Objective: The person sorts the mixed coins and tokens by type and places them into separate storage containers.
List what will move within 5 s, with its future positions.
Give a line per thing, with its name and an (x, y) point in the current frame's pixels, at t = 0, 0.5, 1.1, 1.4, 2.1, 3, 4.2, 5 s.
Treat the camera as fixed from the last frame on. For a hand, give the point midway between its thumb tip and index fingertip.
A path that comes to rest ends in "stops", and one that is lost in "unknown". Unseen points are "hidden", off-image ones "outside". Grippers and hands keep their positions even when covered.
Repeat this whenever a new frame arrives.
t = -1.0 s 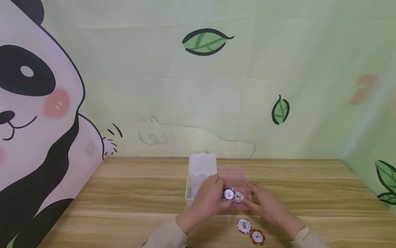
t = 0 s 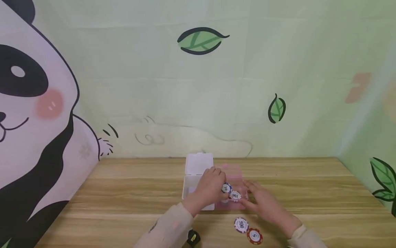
left hand: (221, 185) (221, 183) (223, 180) (225, 184) (233, 202) (235, 217) (234, 218) (238, 218)

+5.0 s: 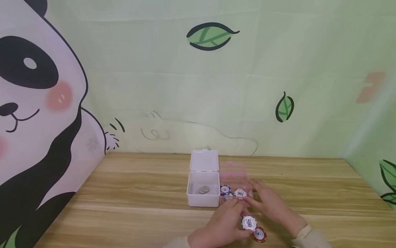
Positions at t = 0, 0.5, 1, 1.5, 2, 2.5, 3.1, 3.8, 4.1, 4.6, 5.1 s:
purple 500 poker chip: (249, 223) (246, 214) (235, 194) (235, 185) (234, 187) (234, 187) (233, 191) stops
left hand: (243, 215) (240, 207) (230, 188) (229, 181) (229, 182) (229, 182) (229, 176) (235, 189) (237, 199) (245, 215) (250, 223)

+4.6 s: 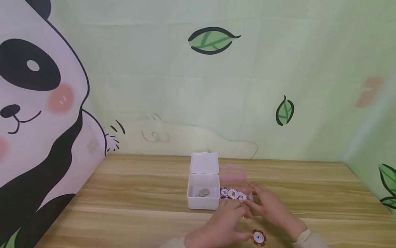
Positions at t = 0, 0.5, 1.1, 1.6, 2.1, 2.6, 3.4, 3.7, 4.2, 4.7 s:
red 5 poker chip: (259, 238) (258, 237) (259, 238) (258, 237) (256, 236) (255, 234) (250, 222) (244, 214) (236, 194) (235, 189)
left hand: (245, 218) (250, 226) (251, 229) (251, 229) (249, 228) (249, 226) (244, 216) (238, 207) (230, 189) (229, 184)

